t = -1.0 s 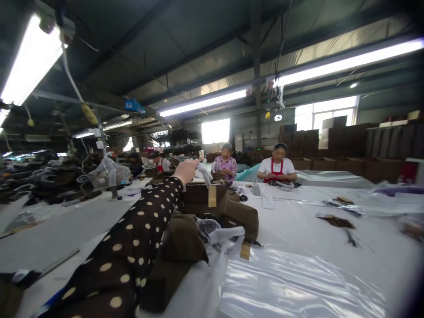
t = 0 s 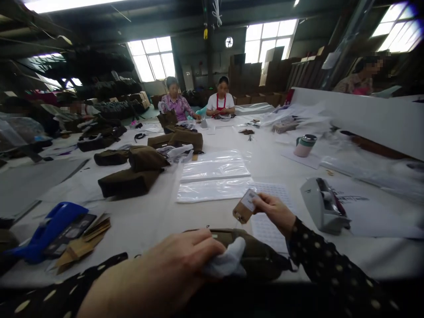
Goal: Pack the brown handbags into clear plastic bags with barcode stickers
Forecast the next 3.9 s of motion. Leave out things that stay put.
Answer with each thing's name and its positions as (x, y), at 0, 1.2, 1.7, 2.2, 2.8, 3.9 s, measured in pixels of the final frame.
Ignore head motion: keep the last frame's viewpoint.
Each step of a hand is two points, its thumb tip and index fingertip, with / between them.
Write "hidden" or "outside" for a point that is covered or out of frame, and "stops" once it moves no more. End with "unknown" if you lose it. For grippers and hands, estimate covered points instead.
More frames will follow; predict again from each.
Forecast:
brown handbag: (238, 254) (214, 265) (210, 244) (206, 225) (210, 229) (209, 215)
right hand: (251, 202)/(250, 206) (244, 262)/(250, 245) unknown

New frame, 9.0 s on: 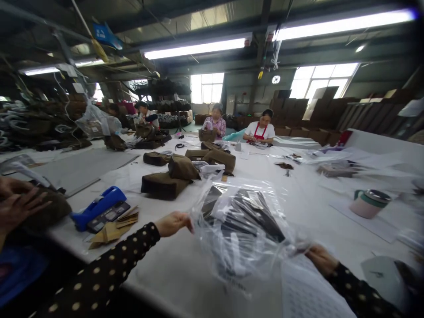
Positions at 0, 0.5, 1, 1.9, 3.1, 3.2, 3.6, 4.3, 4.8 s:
brown handbag: (240, 221) (242, 243) (238, 240) (227, 232) (227, 232) (227, 232) (227, 232) (227, 232) (233, 242)
clear plastic bag: (242, 234) (238, 278) (236, 278) (230, 251) (230, 251) (230, 251) (230, 251) (230, 251) (233, 256)
small barcode sticker: hidden hidden hidden hidden hidden hidden (361, 315) (336, 270) (217, 207)
left hand: (193, 219)/(192, 229) (216, 228)/(225, 223) (223, 231)/(228, 223) (328, 278)/(315, 265) (346, 300)/(354, 308) (346, 300)/(352, 307) (348, 309)/(356, 313) (302, 266)/(307, 263) (224, 240)/(221, 223)
right hand: (301, 244)/(293, 252) (285, 280)/(284, 294) (298, 301)/(285, 296) outside outside/(357, 315) outside/(357, 317) outside (339, 271)/(335, 277) (215, 204)/(218, 210)

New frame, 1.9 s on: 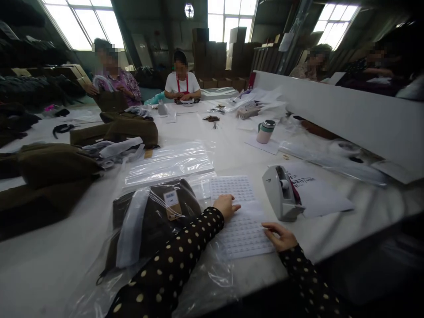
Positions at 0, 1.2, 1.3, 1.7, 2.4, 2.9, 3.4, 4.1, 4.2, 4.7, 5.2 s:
brown handbag: (151, 225) (151, 225) (151, 225) (151, 225) (151, 225) (157, 230) (154, 227) (145, 232) (141, 232) (141, 232) hidden
small barcode sticker: hidden hidden hidden (258, 223) (237, 207) (116, 206) (117, 207) stops
left hand: (241, 207)/(234, 200) (251, 216)/(256, 217) (251, 216)/(255, 216) (250, 225)/(256, 221) (208, 225)/(214, 217) (130, 245)/(125, 224) (117, 231)/(116, 217) (118, 235)/(117, 218) (105, 245)/(104, 228) outside unknown
right hand: (265, 230)/(262, 227) (259, 226)/(257, 223) (257, 230)/(256, 225) (257, 230)/(256, 227) (239, 208)/(239, 211) (110, 204)/(122, 208) (110, 198)/(127, 209) (123, 218)/(121, 205) (132, 211)/(129, 196) (166, 278)/(150, 266) unknown

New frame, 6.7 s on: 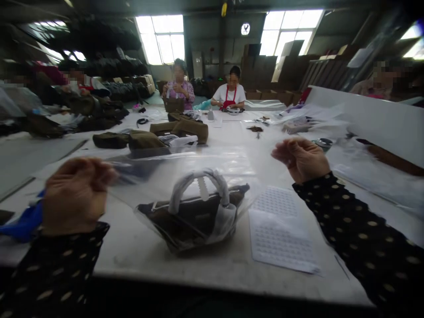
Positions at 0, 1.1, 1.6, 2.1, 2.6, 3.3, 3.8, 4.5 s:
brown handbag: (195, 219) (205, 200) (209, 204) (209, 202) (207, 199) (210, 202) (206, 201) (212, 200)
clear plastic bag: (193, 199) (204, 223) (212, 222) (211, 220) (210, 210) (213, 220) (209, 219) (216, 220)
piece of clear tape: hidden hidden hidden hidden (354, 221) (274, 215) (205, 199) hidden
right hand: (289, 138)/(286, 141) (221, 299)/(216, 251) (205, 273)/(203, 273) (230, 290)/(222, 279) (362, 220)/(370, 220) (273, 216)/(279, 221) (204, 199)/(209, 191) (250, 231)/(245, 230)

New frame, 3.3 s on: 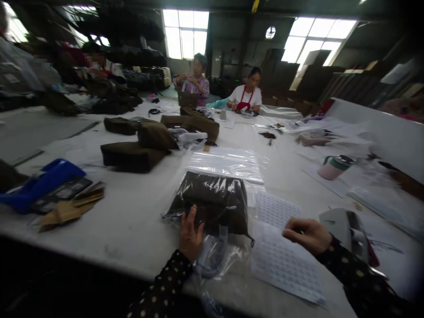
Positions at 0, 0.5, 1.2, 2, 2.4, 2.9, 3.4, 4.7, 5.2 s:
brown handbag: (212, 205) (208, 203) (214, 203) (210, 212) (211, 213) (209, 215) (206, 217) (199, 206) (199, 207)
clear plastic bag: (213, 225) (208, 223) (216, 226) (204, 237) (206, 238) (204, 237) (202, 232) (201, 216) (199, 220)
piece of clear tape: (284, 232) (207, 201) hidden hidden hidden hidden hidden hidden hidden
piece of clear tape: hidden hidden hidden hidden hidden hidden hidden (372, 260) (378, 278)
left hand: (201, 223)/(195, 209) (202, 224)/(200, 209) (220, 315)/(220, 286) (166, 275)/(175, 265) (200, 224)/(201, 227) (197, 229)/(196, 232) (202, 261)/(207, 242) (202, 240)/(198, 219) (203, 239)/(198, 218)
right hand: (283, 234)/(288, 241) (206, 200)/(212, 193) (252, 245)/(246, 242) (233, 249)/(236, 249) (238, 255)/(239, 249) (238, 255)/(243, 256) (233, 241)/(240, 251) (377, 255)/(390, 256) (376, 281)/(397, 298)

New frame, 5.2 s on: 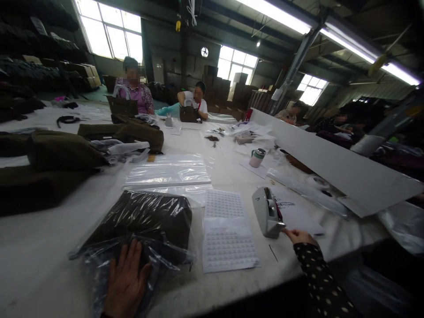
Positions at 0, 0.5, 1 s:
clear plastic bag: (139, 243) (145, 250) (144, 249)
piece of clear tape: (282, 229) (227, 222) (138, 235)
left hand: (147, 263)/(138, 241) (139, 267)/(131, 247) (146, 267)/(136, 248)
right hand: (282, 231)/(291, 237) (210, 221)/(219, 225) (139, 243)/(142, 231)

